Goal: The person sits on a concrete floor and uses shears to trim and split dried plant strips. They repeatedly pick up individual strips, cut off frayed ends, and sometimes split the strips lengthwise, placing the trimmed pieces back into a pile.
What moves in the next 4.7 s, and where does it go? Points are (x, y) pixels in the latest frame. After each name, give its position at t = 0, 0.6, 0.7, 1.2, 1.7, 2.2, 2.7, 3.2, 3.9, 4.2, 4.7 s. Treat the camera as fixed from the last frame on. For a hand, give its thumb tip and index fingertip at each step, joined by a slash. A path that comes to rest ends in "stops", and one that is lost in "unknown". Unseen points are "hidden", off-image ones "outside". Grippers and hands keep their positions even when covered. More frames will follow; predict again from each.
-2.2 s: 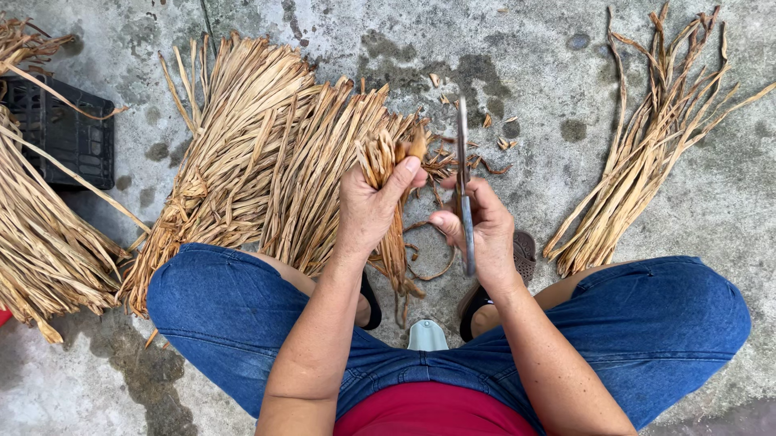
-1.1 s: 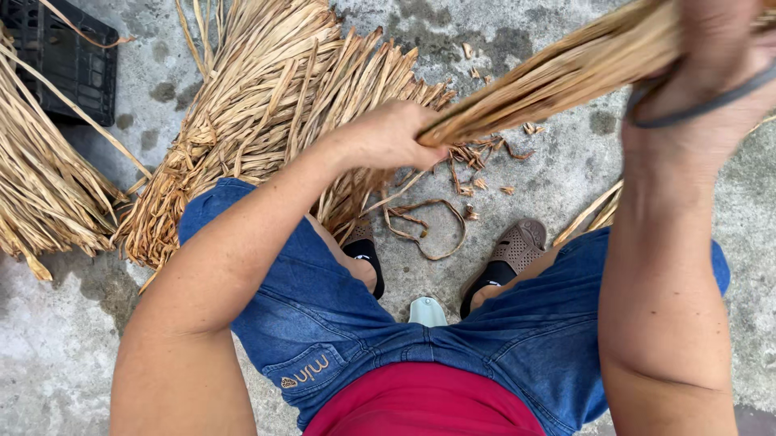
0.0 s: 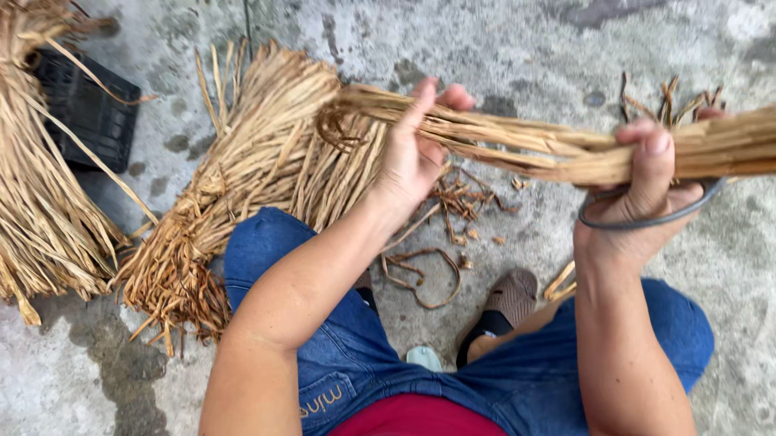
large metal shears: (655, 208) (656, 191) (698, 184) (731, 193) (503, 194) (505, 202) (540, 189) (513, 200) (495, 212) (519, 206) (490, 209)
bunch of long dried plant strips: (564, 151) (497, 124) (485, 131) (328, 127) (398, 133) (419, 138) (419, 136) (411, 141) (403, 154) (425, 180) (421, 189)
left hand: (420, 92)/(438, 90) (315, 1)/(348, 14) (334, 7)/(369, 27) (336, 31)/(359, 47) (429, 100)/(446, 122) (459, 132)/(469, 146) (452, 125)/(472, 134) (445, 134)/(462, 150) (408, 153)/(436, 193) (425, 203)/(439, 241) (423, 221)/(437, 254)
right hand: (658, 142)/(700, 121) (665, 147)/(661, 162) (693, 149)/(695, 166) (688, 191)/(717, 165) (491, 241)/(507, 182) (483, 244)/(505, 188) (503, 228)/(522, 186) (513, 225)/(484, 196) (525, 236)/(458, 218) (524, 225)/(479, 210) (516, 222)/(455, 211)

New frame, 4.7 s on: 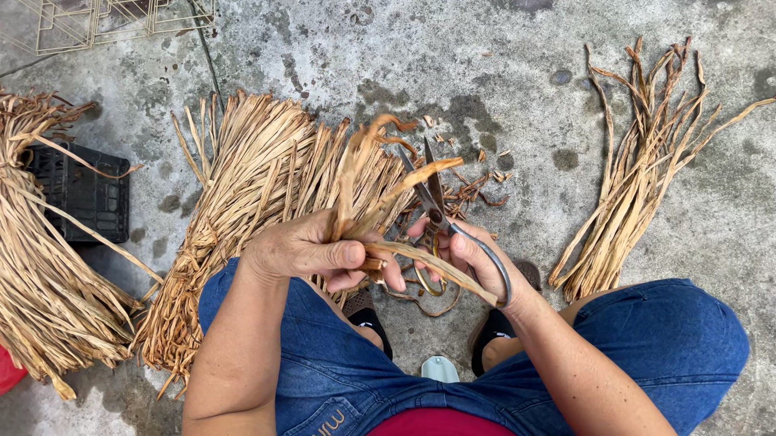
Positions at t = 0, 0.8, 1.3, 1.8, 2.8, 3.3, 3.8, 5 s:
large metal shears: (443, 225) (430, 232) (465, 201) (423, 246) (500, 187) (493, 212) hidden (669, 216)
bunch of long dried plant strips: (360, 224) (363, 227) (371, 208) (398, 181) (430, 212) (473, 207) hidden hidden
left hand: (361, 257)/(393, 281) (363, 256)/(397, 279) (372, 225)/(406, 249) (379, 137)/(415, 171) (452, 184)/(450, 197) (448, 170)/(448, 164) (385, 148)/(393, 147) (347, 198)/(349, 198)
right hand: (462, 236)/(416, 231) (444, 245)/(401, 238) (465, 207)/(440, 207) (386, 252)/(414, 205) (483, 185)/(484, 184) (461, 217)/(471, 200) unknown

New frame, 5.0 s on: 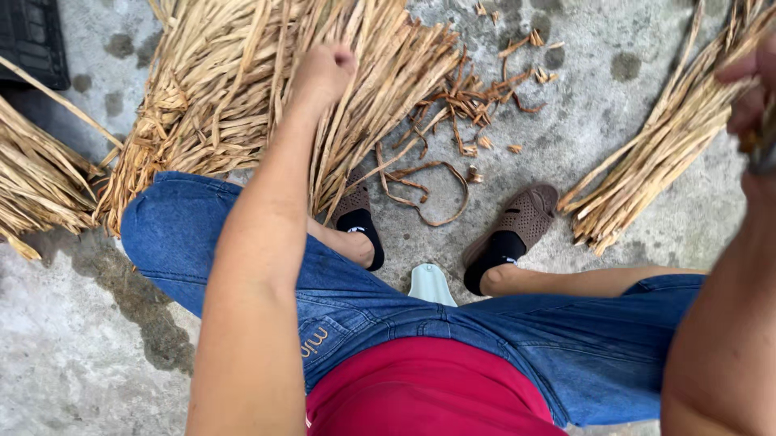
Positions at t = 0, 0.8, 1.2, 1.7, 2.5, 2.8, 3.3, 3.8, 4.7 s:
large metal shears: (763, 143) (673, 32) outside (653, 68) (515, 119) (513, 119) (594, 71) (584, 63) (674, 23)
small handful of dried plant strips: hidden (387, 32) (529, 112) (513, 148) (481, 123) (475, 128) (308, 74) (296, 93) (427, 136)
left hand: (352, 65)/(354, 65) (384, 67)/(383, 69) (467, 160)/(477, 170) (534, 125)/(545, 80) (488, 76)/(491, 85) (486, 75)/(490, 80) outside (302, 79)/(300, 86) (460, 114)/(467, 120)
right hand: (763, 65)/(734, 92) (639, 53)/(648, 23) (713, 31)/outside (562, 106)/(605, 31) (471, 165)/(511, 70) (473, 156)/(501, 91) (559, 86)/(550, 66) (549, 80)/(543, 63) (576, 71)/(623, 13)

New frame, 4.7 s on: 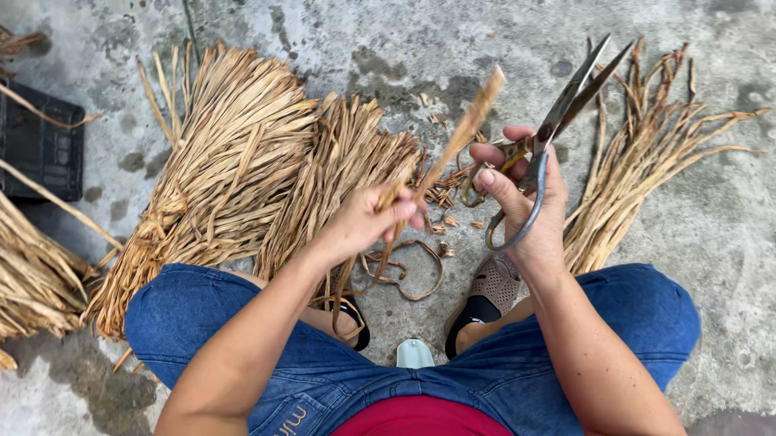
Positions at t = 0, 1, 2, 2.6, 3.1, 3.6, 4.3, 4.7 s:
large metal shears: (541, 139) (500, 180) (441, 210) (462, 192) (489, 177) (482, 176) (582, 153) (502, 186)
small handful of dried plant strips: (386, 224) (390, 216) (385, 221) (377, 191) (323, 175) (332, 191) (399, 219) (429, 216)
left hand: (410, 205)/(418, 209) (414, 186)/(415, 170) (418, 188)/(417, 186) (381, 156)/(391, 152) (338, 152)/(333, 157) (349, 178)/(337, 166) (427, 219)/(431, 204) (452, 221)/(446, 189)
right hand: (482, 173)/(508, 133) (450, 210)/(470, 164) (407, 241)/(439, 181) (428, 218)/(444, 193) (468, 191)/(465, 180) (460, 184)/(458, 176) (515, 172)/(552, 136) (451, 218)/(480, 175)

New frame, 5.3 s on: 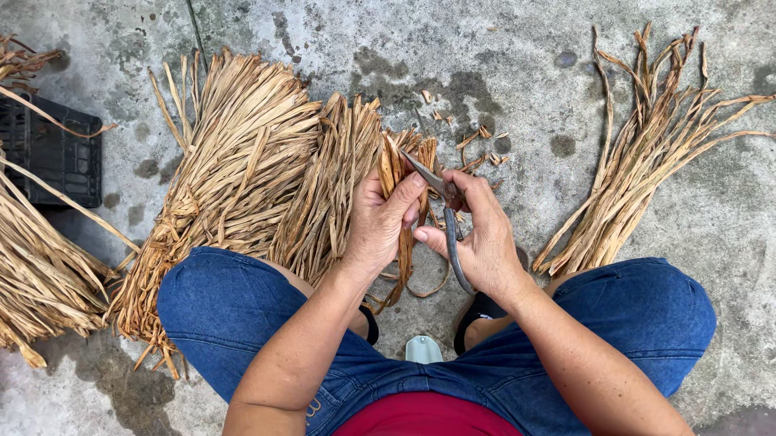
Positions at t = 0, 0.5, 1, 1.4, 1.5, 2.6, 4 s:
large metal shears: (446, 206) (450, 203) (499, 171) (489, 165) (489, 164) (513, 158) (453, 197)
small handful of dried plant strips: (400, 206) (401, 204) (322, 180) (331, 175) (333, 173) (424, 204) (398, 205)
left hand: (418, 177)/(419, 172) (420, 175)/(421, 167) (318, 120)/(318, 129) (341, 159)/(331, 160) (343, 161)/(329, 160) (457, 212)/(457, 191) (422, 170)/(421, 164)
right hand: (414, 236)/(448, 174) (424, 226)/(442, 191) (471, 188)/(471, 176) (466, 177)/(468, 167) (466, 176)/(468, 166) (467, 197)/(491, 149) (429, 215)/(452, 183)

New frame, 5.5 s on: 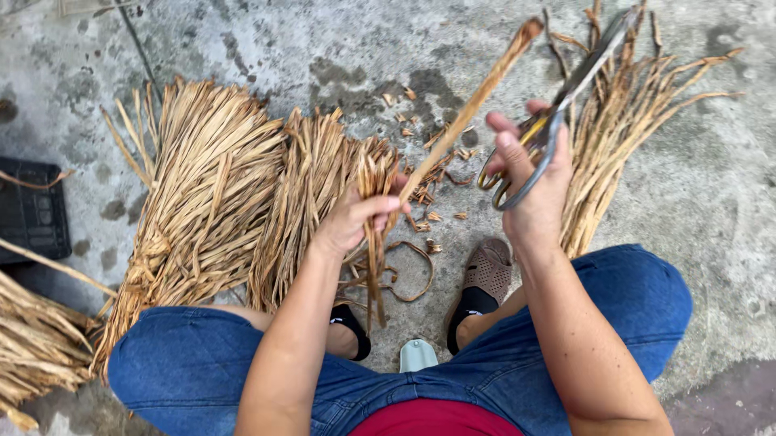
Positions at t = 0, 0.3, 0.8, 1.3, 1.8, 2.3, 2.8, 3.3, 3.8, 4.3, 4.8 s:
large metal shears: (555, 115) (598, 126) (478, 168) (411, 210) (413, 214) (449, 187) (438, 175) (436, 174) (485, 146) (459, 171) (455, 180)
small handful of dried plant strips: (376, 212) (365, 240) (380, 228) (360, 215) (359, 216) (270, 209) (332, 211) (335, 219) (365, 219) (374, 225) (377, 226)
left hand: (393, 202)/(404, 187) (395, 233)/(401, 219) (408, 202)/(407, 190) (382, 190)/(379, 181) (379, 191)/(379, 182) (242, 155)/(248, 159) (339, 193)/(334, 191) (346, 197)/(330, 189) (388, 212)/(383, 207) (402, 223)/(398, 208) (400, 222)/(397, 209)
right hand: (501, 137)/(529, 106) (529, 147)/(566, 111) (430, 207)/(451, 161) (387, 250)/(416, 189) (394, 241)/(410, 201) (428, 203)/(428, 191) (421, 188)/(421, 182) (419, 185)/(420, 179) (440, 172)/(464, 134) (414, 211)/(435, 166) (411, 220)/(434, 174)

